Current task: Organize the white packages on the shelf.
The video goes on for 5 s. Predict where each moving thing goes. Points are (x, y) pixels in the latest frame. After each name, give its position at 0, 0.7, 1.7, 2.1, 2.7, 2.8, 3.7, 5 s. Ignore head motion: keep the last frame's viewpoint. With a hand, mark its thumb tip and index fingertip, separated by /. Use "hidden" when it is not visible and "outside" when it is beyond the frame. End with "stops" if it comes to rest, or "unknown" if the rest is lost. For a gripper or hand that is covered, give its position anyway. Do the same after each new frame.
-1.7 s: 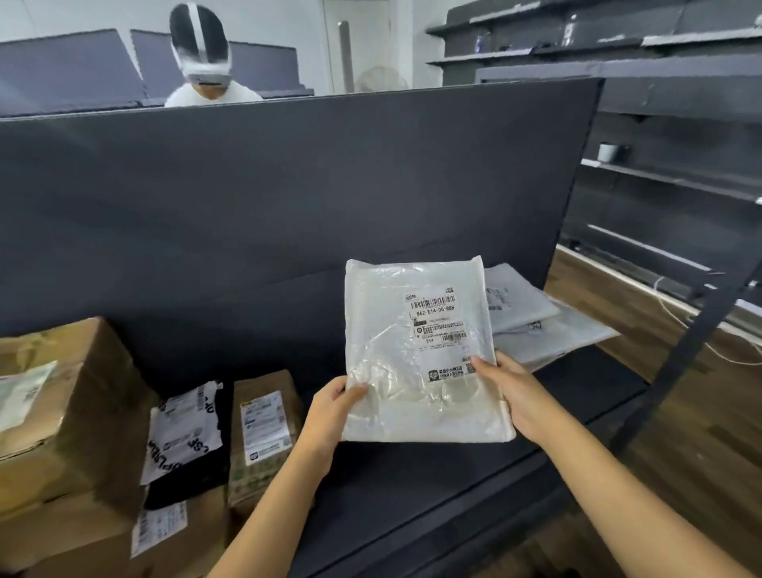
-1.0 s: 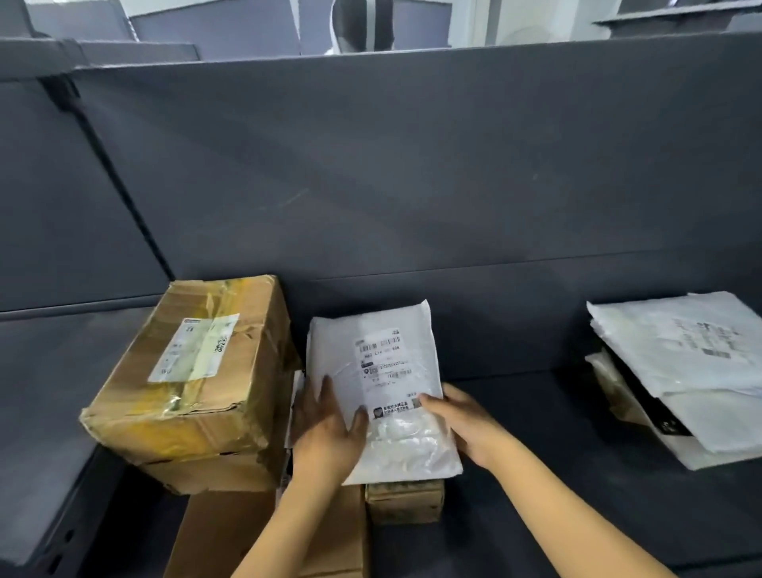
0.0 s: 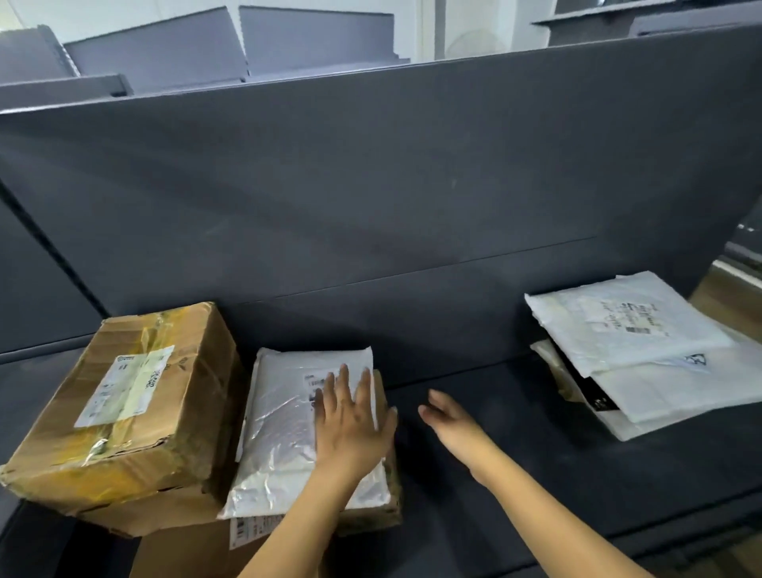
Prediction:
white padded mailer with barcode label: (307, 429) (307, 391) stops
white bubble mailer with yellow-marked label: (625, 319) (625, 319) (654, 330) (631, 312) (528, 302) (513, 318) (455, 450) (453, 442)
white package with orange stripe: hidden hidden (627, 316) (627, 316) (627, 316) (627, 316) (627, 316) (601, 324)
left hand: (400, 399)/(367, 357) (641, 403)/(622, 339) (622, 369)/(597, 318) (589, 344)/(592, 340) (514, 364)/(514, 347) (501, 377)/(498, 365) (451, 470)/(404, 451) (587, 335)/(583, 322)
right hand: (424, 402)/(435, 383) (693, 388)/(725, 360) (690, 366)/(698, 335) (686, 368)/(687, 323) (614, 354)/(604, 316) (594, 358)/(587, 322) (493, 467)/(488, 421) (650, 373)/(642, 356)

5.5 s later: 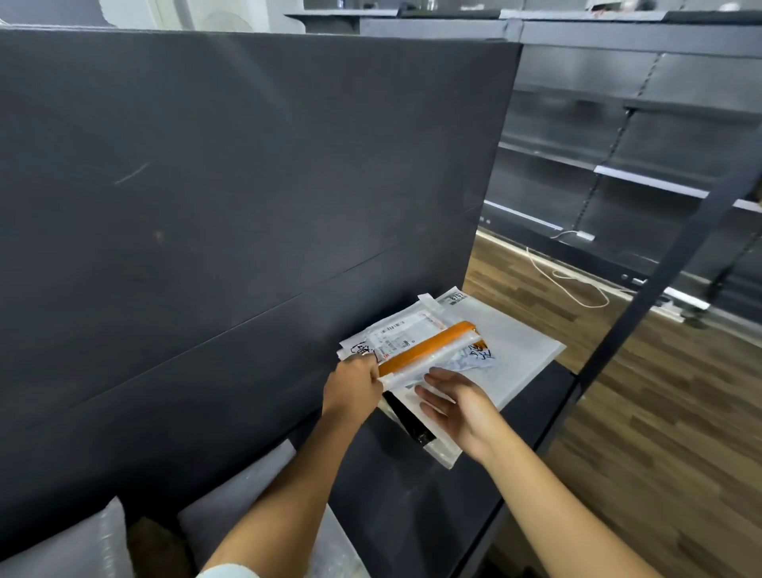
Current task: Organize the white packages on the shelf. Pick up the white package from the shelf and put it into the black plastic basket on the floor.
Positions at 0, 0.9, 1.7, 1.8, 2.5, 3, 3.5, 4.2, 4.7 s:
white package with orange stripe: (407, 337) (426, 356) (415, 355) (416, 365) (382, 369) (428, 379) (616, 516) outside outside
left hand: (368, 381)/(375, 381) (365, 393)/(364, 361) (383, 392)/(399, 375) (378, 398)/(397, 380) (340, 424)/(372, 409) (387, 430)/(421, 414) (578, 530)/(608, 533) outside outside
right hand: (433, 385)/(427, 372) (455, 373)/(455, 365) (484, 458)/(459, 411) (472, 445)/(459, 413) (438, 440)/(423, 410) (493, 445)/(474, 423) outside outside outside

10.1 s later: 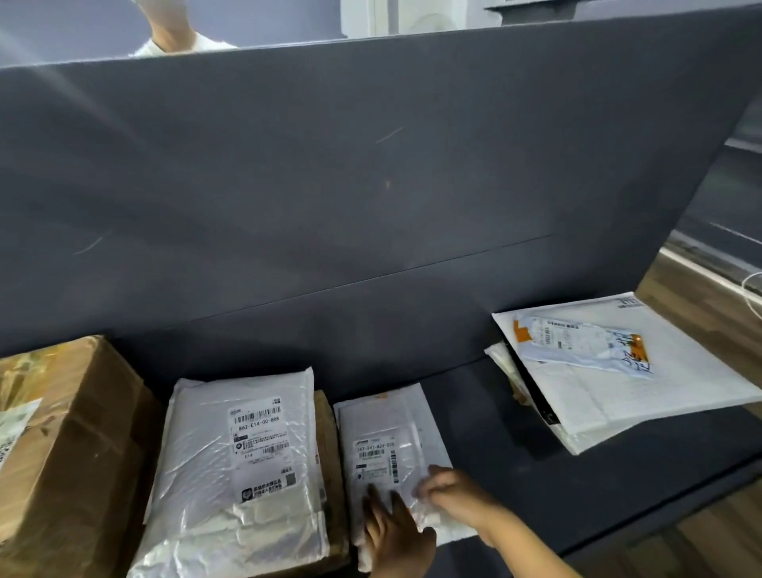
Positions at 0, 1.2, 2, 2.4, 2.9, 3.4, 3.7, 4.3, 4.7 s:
bluish-white package with orange tape and handwriting: (581, 343) (601, 331) (722, 432) outside outside outside outside outside outside
left hand: (435, 514)/(387, 474) (523, 332)/(534, 330) (655, 343)/(668, 359) outside outside outside outside outside outside
right hand: (428, 498)/(414, 496) (666, 444)/(657, 430) (745, 439)/(715, 422) outside outside outside outside outside outside

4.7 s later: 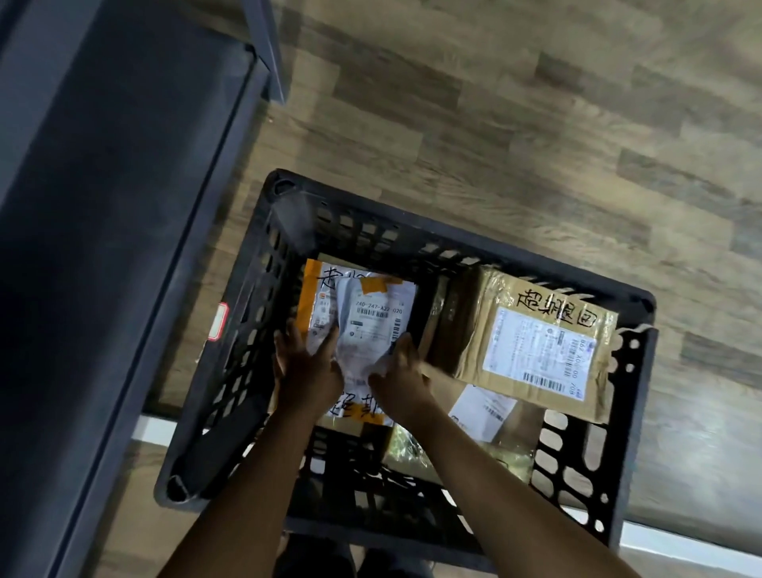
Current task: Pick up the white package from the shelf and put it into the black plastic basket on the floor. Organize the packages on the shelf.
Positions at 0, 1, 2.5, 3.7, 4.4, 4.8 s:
bluish-white package with orange tape and handwriting: (367, 346) (391, 413) hidden hidden hidden hidden
left hand: (334, 358)/(330, 314) (295, 434)/(313, 298) unknown
right hand: (374, 374)/(406, 339) (469, 438)/(436, 361) unknown

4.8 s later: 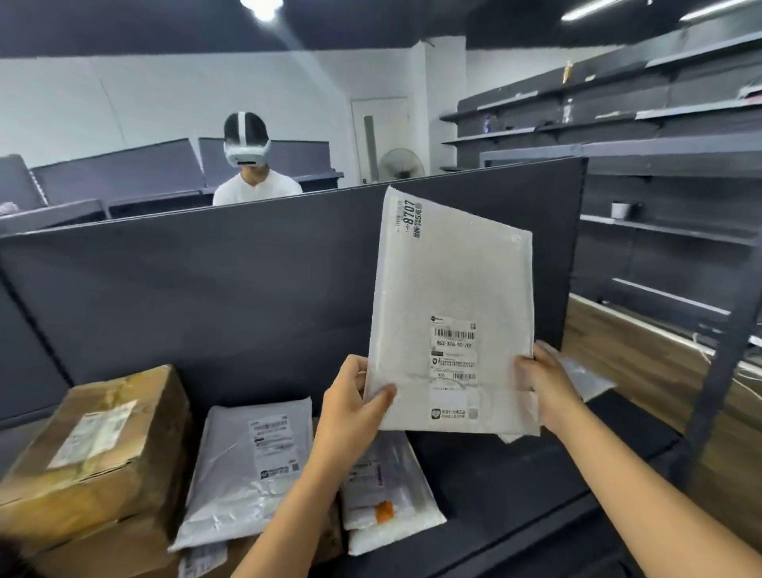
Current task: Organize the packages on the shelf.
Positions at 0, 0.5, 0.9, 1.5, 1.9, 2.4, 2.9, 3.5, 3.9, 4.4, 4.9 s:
large white bubble mailer: (455, 319) (397, 316) (386, 340) (280, 433) (391, 426) (395, 460) (395, 471) (401, 479) stops
black bubble-wrap package: hidden (532, 383) (532, 383) (532, 383) (532, 383) (532, 383) (532, 383) (518, 388) (524, 383) (484, 394) (390, 370)
left hand: (393, 385)/(382, 378) (326, 397)/(321, 387) (310, 414)/(308, 404) (250, 466)/(218, 443) (357, 471)/(346, 440) (385, 487)/(364, 467) (393, 493)/(369, 471) (409, 459)/(399, 444) (392, 463)/(384, 452) (378, 415)/(375, 416) (313, 411)/(315, 376)
right hand: (514, 361)/(504, 345) (469, 357)/(462, 338) (449, 370)/(444, 356) (334, 425)/(341, 397) (440, 422)/(441, 398) (439, 449)/(434, 427) (455, 460)/(453, 453) (492, 397)/(494, 394) (499, 391)/(502, 389) (511, 419)/(519, 387) (428, 396)/(428, 356)

